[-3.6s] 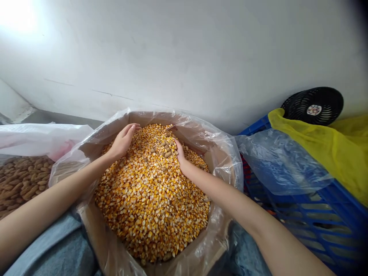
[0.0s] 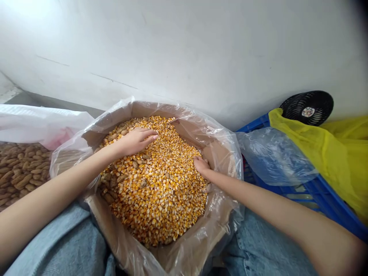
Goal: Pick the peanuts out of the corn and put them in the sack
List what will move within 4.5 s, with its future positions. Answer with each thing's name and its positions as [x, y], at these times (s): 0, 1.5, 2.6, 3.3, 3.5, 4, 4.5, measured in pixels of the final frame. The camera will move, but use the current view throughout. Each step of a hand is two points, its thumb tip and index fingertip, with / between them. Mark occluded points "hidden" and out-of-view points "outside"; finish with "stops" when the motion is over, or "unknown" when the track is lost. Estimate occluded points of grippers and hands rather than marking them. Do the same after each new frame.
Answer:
left hand: [158, 137]/[159, 135] [159, 136]/[160, 128] [155, 147]/[155, 139] [151, 128]/[152, 123] [149, 125]/[150, 121] [136, 115]/[139, 113] [140, 121]/[141, 119]
right hand: [195, 157]/[194, 158] [106, 164]/[107, 158] [165, 156]/[165, 156] [165, 156]/[162, 153] [157, 158]/[153, 150] [163, 157]/[159, 141] [163, 151]/[158, 149]

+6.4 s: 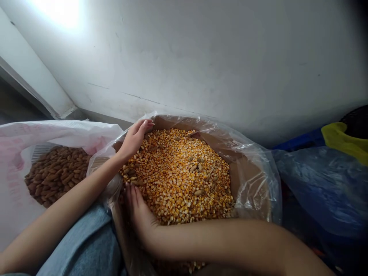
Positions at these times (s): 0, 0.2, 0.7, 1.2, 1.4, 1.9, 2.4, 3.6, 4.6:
handful of peanuts: hidden hidden hidden hidden hidden hidden hidden [216, 167] [219, 159]
left hand: [147, 120]/[153, 121] [148, 123]/[154, 123] [147, 121]/[153, 122] [150, 127]/[155, 126] [154, 142]/[156, 137] [157, 148]/[157, 146] [153, 139]/[154, 138] [176, 164]/[172, 160] [176, 149]/[174, 154]
right hand: [127, 208]/[123, 194] [156, 185]/[152, 173] [129, 160]/[131, 149] [165, 164]/[166, 165] [188, 148]/[184, 147] [202, 166]/[197, 163] [202, 160]/[200, 164] [209, 161]/[206, 163] [216, 148]/[213, 159]

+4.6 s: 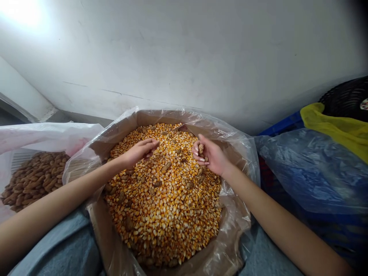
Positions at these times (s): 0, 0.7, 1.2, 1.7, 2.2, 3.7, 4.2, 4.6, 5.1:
handful of peanuts: [201, 150] [194, 149] [196, 148] [197, 148] [197, 145] [185, 144] [179, 140] hidden hidden
handful of peanuts: [149, 154] [145, 152] [133, 138] [164, 162] [164, 165] hidden hidden [15, 172] hidden
left hand: [158, 145]/[157, 150] [147, 153]/[144, 151] [137, 133]/[137, 136] [166, 167]/[163, 165] [168, 167]/[162, 167] [163, 163]/[160, 160] [154, 148]/[152, 147] [30, 166]/[32, 158] outside
right hand: [197, 140]/[196, 151] [194, 140]/[186, 144] [181, 154]/[180, 148] [191, 141]/[198, 148] [195, 138]/[191, 139] [176, 145]/[182, 146] [174, 141]/[177, 144] [137, 141]/[143, 145] [58, 151]/[52, 142]

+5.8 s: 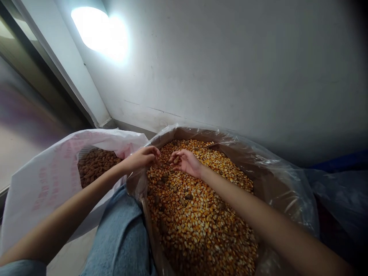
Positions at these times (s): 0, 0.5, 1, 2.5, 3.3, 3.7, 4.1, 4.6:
handful of peanuts: [175, 159] [168, 174] hidden hidden [184, 176] [184, 179] [184, 181] [197, 182]
handful of peanuts: hidden hidden hidden hidden [163, 172] [163, 171] [162, 170] [173, 181]
left hand: [154, 157]/[160, 157] [158, 165]/[159, 167] [158, 163]/[158, 164] [170, 164]/[169, 164] [177, 165]/[173, 172] [169, 186]/[165, 188] [171, 160]/[165, 171] [158, 200]/[156, 202]
right hand: [176, 154]/[173, 158] [167, 179]/[166, 176] [167, 170]/[171, 173] [180, 155]/[179, 156] [178, 181]/[179, 183] [175, 177]/[177, 181] [177, 184]/[176, 186] [189, 174]/[183, 180]

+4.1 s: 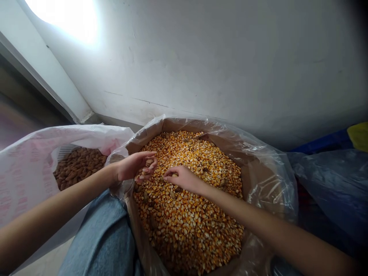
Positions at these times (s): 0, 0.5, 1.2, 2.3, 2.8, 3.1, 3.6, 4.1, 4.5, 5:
handful of peanuts: [172, 175] [185, 176] [194, 178] hidden hidden hidden hidden hidden hidden hidden
handful of peanuts: [147, 166] [160, 176] [175, 187] hidden hidden hidden hidden hidden hidden hidden
left hand: [156, 155]/[149, 167] [146, 197]/[144, 199] [173, 196]/[173, 197] unknown
right hand: [164, 179]/[165, 181] [176, 168]/[170, 174] [188, 181]/[187, 180] [68, 159]/[64, 138] [144, 189]/[143, 188] [160, 161]/[158, 164] [147, 168]/[147, 169] [175, 187]/[172, 182] [179, 178]/[178, 177] [207, 181]/[213, 189]

